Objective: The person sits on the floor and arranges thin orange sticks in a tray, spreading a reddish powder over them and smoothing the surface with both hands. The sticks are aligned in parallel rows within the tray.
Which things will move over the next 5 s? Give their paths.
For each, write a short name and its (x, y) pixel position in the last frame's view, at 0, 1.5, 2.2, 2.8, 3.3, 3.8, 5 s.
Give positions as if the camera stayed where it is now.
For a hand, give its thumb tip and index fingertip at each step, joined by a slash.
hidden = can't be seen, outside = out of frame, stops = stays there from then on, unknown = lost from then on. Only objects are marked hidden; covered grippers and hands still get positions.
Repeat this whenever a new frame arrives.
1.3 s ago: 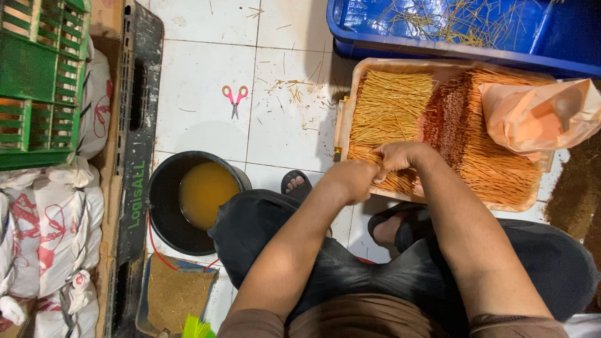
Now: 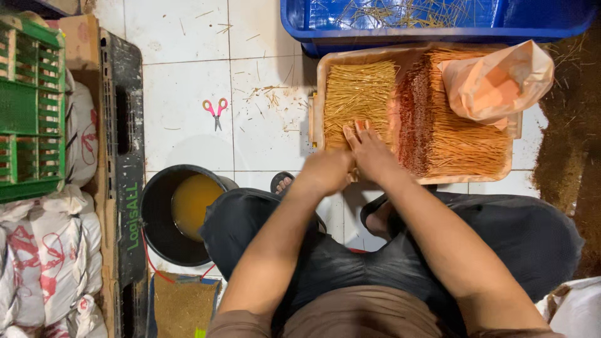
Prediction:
left hand: (346, 176)/(344, 169) (338, 134)/(334, 102) (339, 130)/(334, 97) (340, 128)/(333, 92) (337, 129)/(334, 94) (337, 128)/(334, 92) (336, 126)/(332, 89)
right hand: (351, 168)/(348, 126) (353, 152)/(358, 131) (361, 125)/(365, 107) (369, 135)/(373, 136) (367, 131)/(368, 121) (362, 147)/(364, 133) (359, 131)/(365, 119)

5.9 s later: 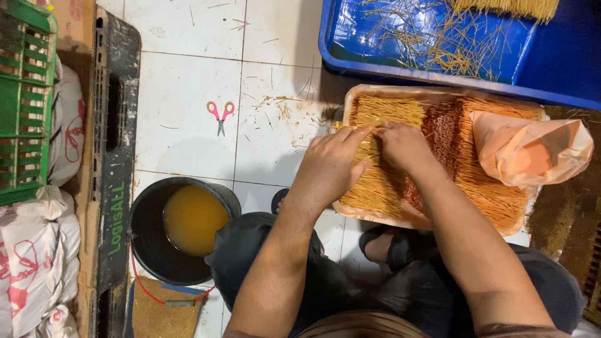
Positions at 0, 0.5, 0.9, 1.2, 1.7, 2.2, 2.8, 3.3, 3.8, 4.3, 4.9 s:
left hand: (366, 168)/(368, 127) (366, 166)/(367, 127) (367, 167)/(366, 127) (369, 167)/(369, 127) (370, 167)/(371, 127) (376, 169)/(372, 129) (369, 177)/(367, 137) (362, 183)/(362, 141) (364, 179)/(365, 139) (365, 175)/(362, 133) (369, 172)/(368, 129)
right hand: (388, 138)/(378, 130) (390, 127)/(383, 124) (387, 125)/(385, 118) (420, 110)/(426, 104) (436, 98)/(429, 105) (422, 134)/(409, 140) (420, 163)/(398, 162) (405, 174)/(400, 186) (418, 169)/(408, 176) (358, 187)/(356, 174) (380, 183)/(384, 181)

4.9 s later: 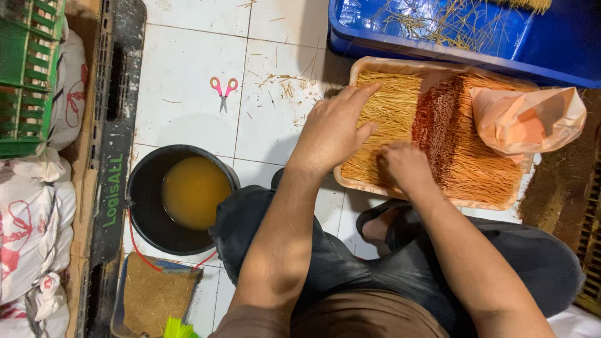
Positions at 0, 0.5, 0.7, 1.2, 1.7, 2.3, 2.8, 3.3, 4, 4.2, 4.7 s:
left hand: (376, 127)/(375, 83) (374, 127)/(376, 83) (377, 126)/(377, 80) (375, 123)/(376, 81) (373, 119)/(372, 77) (366, 115)/(364, 76) (366, 117)/(363, 77) (367, 123)/(367, 80) (370, 128)/(369, 85) (369, 128)/(368, 89) (369, 142)/(370, 105)
right hand: (383, 156)/(387, 155) (392, 136)/(393, 133) (384, 149)/(388, 144) (388, 114)/(394, 103) (391, 105)/(395, 97) (390, 90)/(389, 79) (358, 109)/(373, 83) (428, 81)/(429, 94) (427, 108)/(416, 115) (424, 115)/(406, 124) (400, 134)/(406, 130)

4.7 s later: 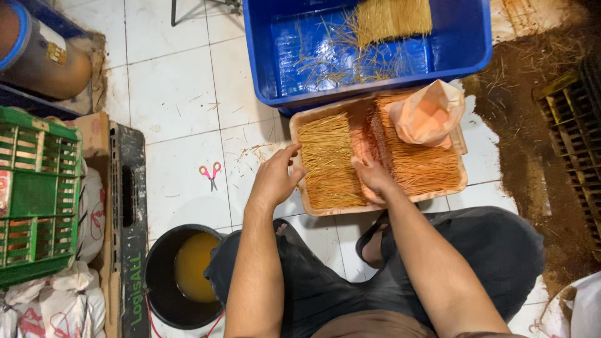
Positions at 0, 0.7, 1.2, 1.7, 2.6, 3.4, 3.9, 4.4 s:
left hand: (305, 170)/(298, 144) (305, 172)/(297, 147) (309, 169)/(301, 141) (309, 172)/(302, 144) (308, 171)/(305, 143) (314, 172)/(305, 144) (332, 158)/(316, 137) (311, 141)/(306, 129)
right hand: (350, 159)/(360, 155) (418, 132)/(419, 128) (441, 114)/(443, 107) (330, 193)/(327, 188) (340, 182)/(338, 181) (351, 180)/(357, 180) (358, 152)/(359, 149) (332, 152)/(344, 153)

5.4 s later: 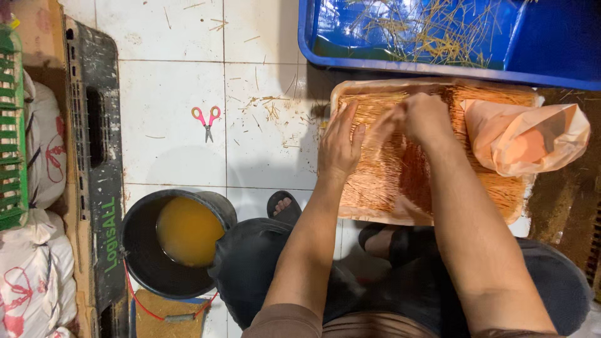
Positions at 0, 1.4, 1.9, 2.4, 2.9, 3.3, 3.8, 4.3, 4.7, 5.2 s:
bunch of thin yellow-orange sticks: (373, 152) (377, 160) (374, 157) (371, 155) (371, 153) (374, 155) (375, 158) (382, 163) (374, 157) (371, 159)
left hand: (362, 125)/(354, 101) (360, 131)/(351, 111) (355, 124)/(350, 107) (350, 118)/(348, 102) (346, 113)/(346, 98) (351, 113)/(349, 95) (382, 138)/(367, 107) (382, 164)/(365, 129) stops
right hand: (394, 126)/(397, 122) (506, 133)/(516, 114) (412, 141)/(410, 125) (389, 120)/(395, 109) (405, 94)/(412, 100) (423, 104)/(411, 120) (411, 133)/(396, 133) (421, 162)/(406, 145) (391, 164)/(411, 155) (392, 173)/(416, 150)

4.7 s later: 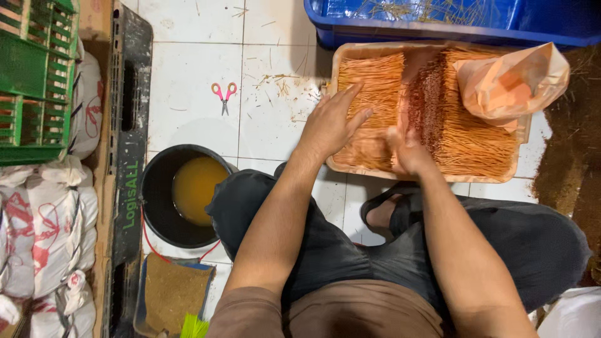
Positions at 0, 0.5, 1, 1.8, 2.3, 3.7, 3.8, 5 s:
left hand: (372, 111)/(359, 81) (371, 109)/(360, 78) (373, 110)/(362, 77) (374, 111)/(362, 78) (374, 111)/(363, 79) (373, 113)/(362, 82) (373, 113)/(362, 81) (367, 100)/(354, 70)
right hand: (386, 128)/(408, 127) (387, 136)/(411, 119) (361, 167)/(369, 131) (372, 164)/(370, 152) (374, 150)/(366, 145) (368, 157)/(360, 148) (371, 149)/(361, 142) (365, 140)/(376, 105)

